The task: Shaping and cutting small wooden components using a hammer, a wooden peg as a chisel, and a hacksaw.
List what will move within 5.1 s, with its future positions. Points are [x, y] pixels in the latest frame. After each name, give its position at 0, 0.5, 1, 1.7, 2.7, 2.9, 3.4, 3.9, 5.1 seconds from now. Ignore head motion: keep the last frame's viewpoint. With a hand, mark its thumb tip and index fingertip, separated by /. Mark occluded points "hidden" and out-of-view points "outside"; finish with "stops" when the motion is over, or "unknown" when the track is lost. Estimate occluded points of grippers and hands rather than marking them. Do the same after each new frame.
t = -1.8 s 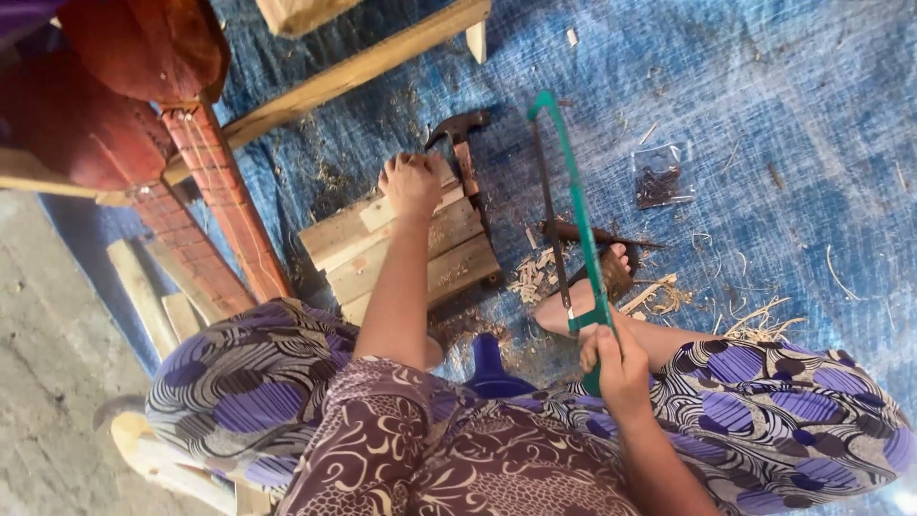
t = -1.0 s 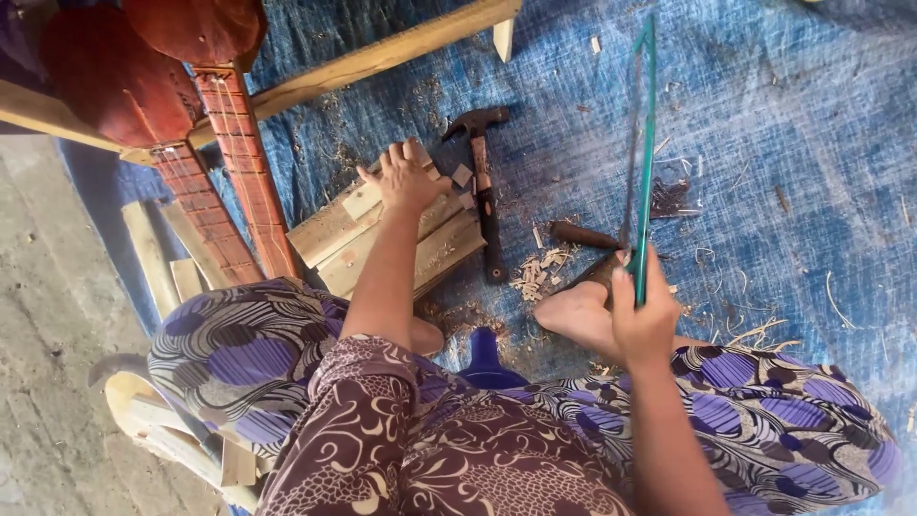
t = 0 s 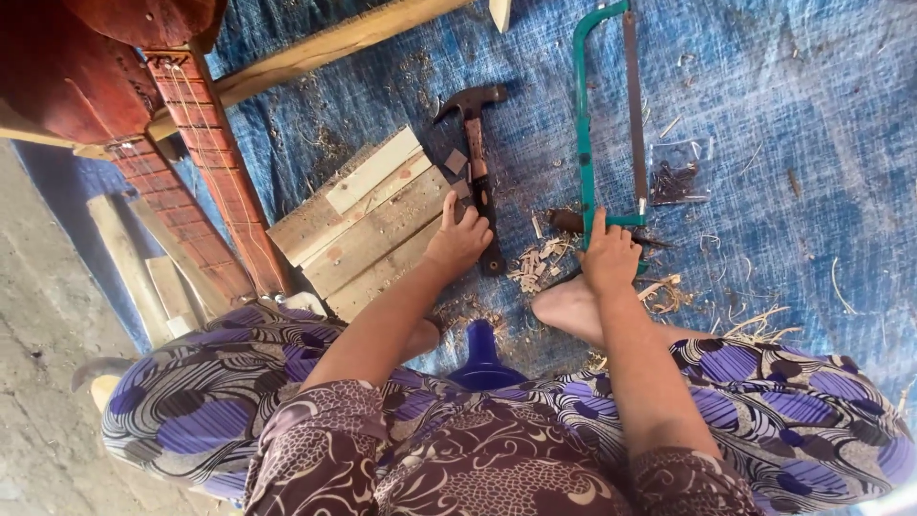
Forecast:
green hacksaw: [586, 155] [589, 141] [589, 141] [589, 141] [578, 131] [570, 138] [513, 176] stops
claw hammer: [479, 165] [479, 165] [497, 134] [532, 142] [397, 244] stops
dark wooden-handled chisel: [569, 221] [569, 221] [569, 221] hidden [609, 217] [604, 223] [556, 156] [530, 156] [530, 170]
left hand: [481, 233]/[476, 234] [488, 249]/[487, 241] [415, 307]/[401, 268] [412, 335]/[405, 300] [411, 347]/[408, 303] [407, 337]/[400, 303] [411, 334]/[414, 298] [415, 341]/[417, 297] [441, 226]/[435, 211]
right hand: [580, 255]/[603, 209] [519, 217]/[511, 182] [475, 172]/[466, 149] [544, 189]/[553, 181] [554, 205]/[552, 179] [543, 205]/[541, 194] [552, 146]/[583, 119] [530, 155]/[556, 126] [522, 171]/[546, 151]

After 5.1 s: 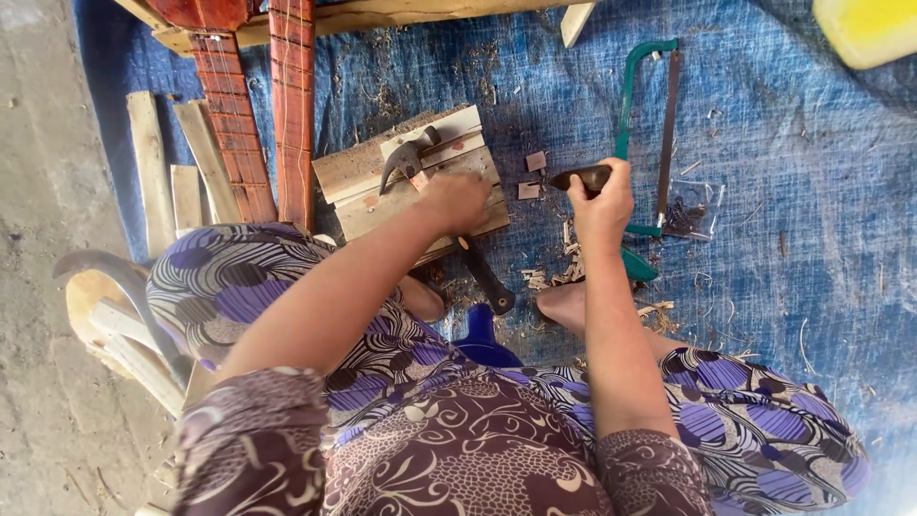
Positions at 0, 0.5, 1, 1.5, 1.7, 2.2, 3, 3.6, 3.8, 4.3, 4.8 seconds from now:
claw hammer: [450, 222] [450, 222] [487, 271] [721, 377] [700, 328] [620, 289] [610, 295] [615, 286] [657, 291] [640, 297] [609, 280]
dark wooden-handled chisel: [580, 179] [565, 178] [577, 178] [566, 188] [564, 190] [567, 191] [565, 197] [564, 210] [551, 259] [556, 242] [561, 191]
left hand: [483, 212]/[478, 198] [569, 197]/[575, 166] [566, 198]/[577, 183] [555, 207]/[568, 190] [551, 208]/[563, 193] [557, 206]/[566, 192] [554, 211]/[567, 194] [554, 220]/[562, 202] [550, 254]/[557, 241] [554, 243]/[554, 229] [554, 208]/[562, 188]
right hand: [576, 177]/[603, 163] [580, 208]/[585, 207] [504, 328]/[520, 301] [629, 456]/[629, 398] [636, 354]/[641, 332] [583, 304]/[596, 304] [577, 313]/[587, 318] [578, 312]/[588, 314] [624, 306]/[622, 312] [611, 305]/[610, 315] [593, 293]/[584, 308]

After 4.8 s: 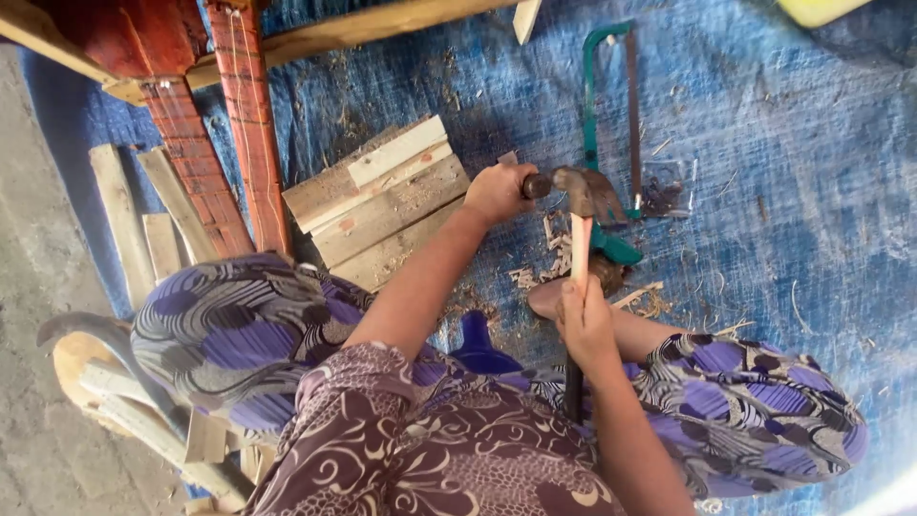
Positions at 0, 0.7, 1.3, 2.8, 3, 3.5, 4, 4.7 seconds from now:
claw hammer: [579, 269] [601, 271] [553, 256] [533, 245] [533, 245] [525, 248] stops
dark wooden-handled chisel: [533, 186] [519, 179] [496, 170] [491, 165] [492, 167] [493, 164] [505, 180] [499, 165]
left hand: [529, 204]/[533, 183] [521, 199]/[528, 175] [503, 193]/[508, 169] [502, 187]/[498, 162] [503, 189]/[496, 167] [505, 186]/[497, 167] [507, 200]/[511, 179] [517, 184]/[506, 165]
right hand: [571, 283]/[565, 299] [595, 289]/[576, 297] [542, 257]/[536, 266] [525, 241]/[522, 251] [525, 241]/[522, 252] [513, 247]/[516, 260] stops

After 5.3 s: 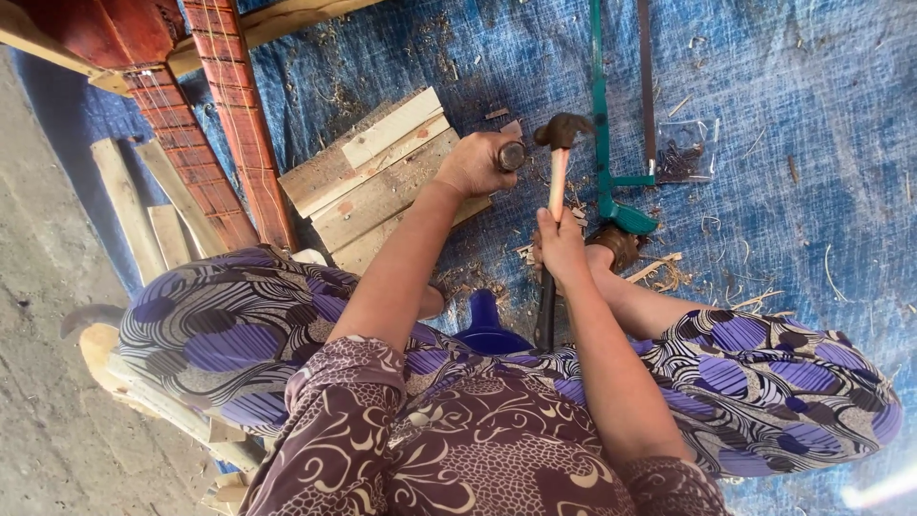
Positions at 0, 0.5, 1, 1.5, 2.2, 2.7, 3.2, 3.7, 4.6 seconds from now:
claw hammer: [555, 212] [555, 250] [554, 256] [574, 266] [549, 230] [532, 225] [534, 222] [547, 214] [557, 210]
dark wooden-handled chisel: [510, 156] [516, 166] [518, 165] [526, 169] [503, 149] [504, 159] [474, 117] [492, 135] [511, 153]
small square wood piece: [512, 129] [512, 129] [512, 129] [512, 129] [512, 129] [512, 129] [512, 129] [519, 166] hidden
left hand: [512, 179]/[518, 155] [516, 187]/[516, 169] [516, 187]/[516, 171] [514, 186]/[524, 169] [519, 173]/[517, 147] [514, 179]/[516, 151] [493, 134]/[496, 102] [508, 153]/[512, 127] [517, 174]/[528, 150]
right hand: [545, 209]/[541, 222] [546, 266]/[549, 279] [544, 277]/[550, 297] [558, 288]/[558, 297] [544, 227]/[536, 246] [530, 218]/[525, 241] [534, 215]/[522, 235] [545, 210]/[532, 228] [554, 205]/[541, 225]

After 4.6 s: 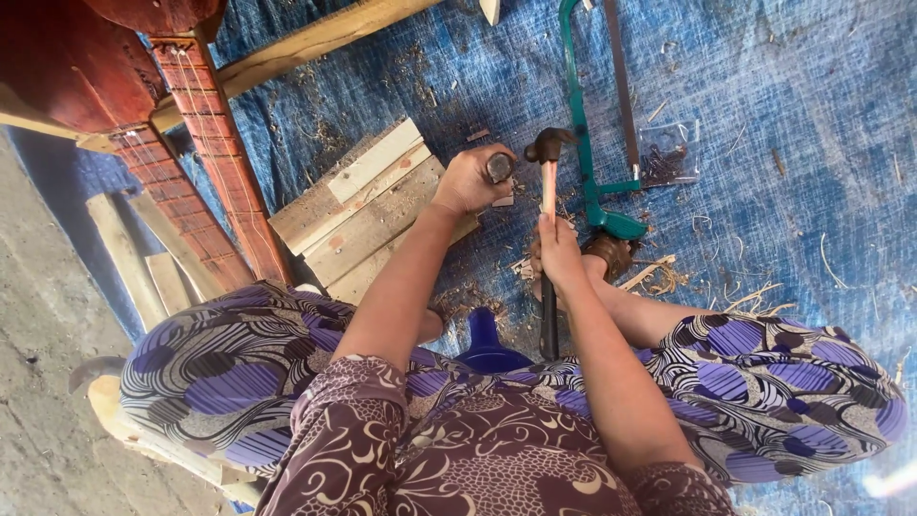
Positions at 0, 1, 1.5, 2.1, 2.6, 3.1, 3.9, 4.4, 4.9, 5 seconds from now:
claw hammer: [549, 218] [595, 271] [594, 275] [576, 273] [559, 266] [607, 282] [572, 266] stops
dark wooden-handled chisel: [497, 168] [509, 175] [516, 173] [521, 172] [521, 174] [517, 170] [497, 151] [493, 153] [504, 161] [507, 160]
left hand: [506, 187]/[514, 163] [504, 194]/[518, 170] [506, 191]/[524, 169] [508, 187]/[528, 166] [509, 187]/[530, 167] [508, 185]/[517, 170] [503, 169]/[502, 139] [503, 170]/[501, 142] [510, 176]/[506, 149] [512, 178]/[507, 150]
right hand: [545, 214]/[535, 235] [583, 307]/[568, 309] [579, 306]/[566, 316] [562, 310]/[561, 310] [543, 301]/[549, 303] [596, 315]/[578, 316] [570, 264]/[557, 281] stops

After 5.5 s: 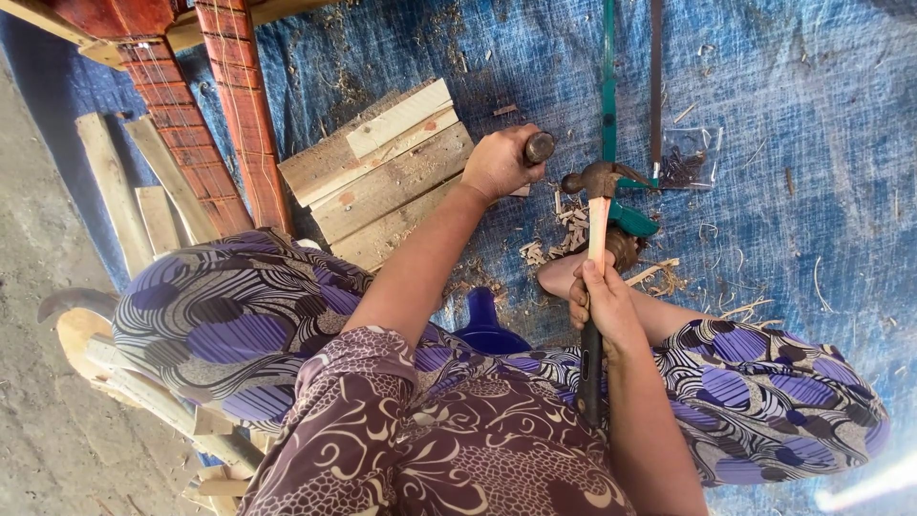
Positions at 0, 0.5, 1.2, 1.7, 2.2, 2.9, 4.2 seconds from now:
claw hammer: [596, 261] [595, 260] [595, 263] [628, 252] [572, 245] [593, 255] [533, 226]
dark wooden-handled chisel: [537, 148] [540, 154] [531, 149] [529, 153] [530, 155] [533, 158] [512, 150]
left hand: [544, 169]/[538, 143] [545, 175]/[539, 150] [535, 169]/[531, 141] [531, 174]/[529, 149] [528, 171]/[534, 151] [528, 176]/[531, 159] [515, 169]/[520, 141]
right hand: [590, 259]/[578, 273] [587, 259]/[576, 273] [588, 263]/[579, 274] [613, 268]/[596, 268] [558, 265]/[559, 277] [569, 285]/[572, 289] [528, 216]/[524, 238]

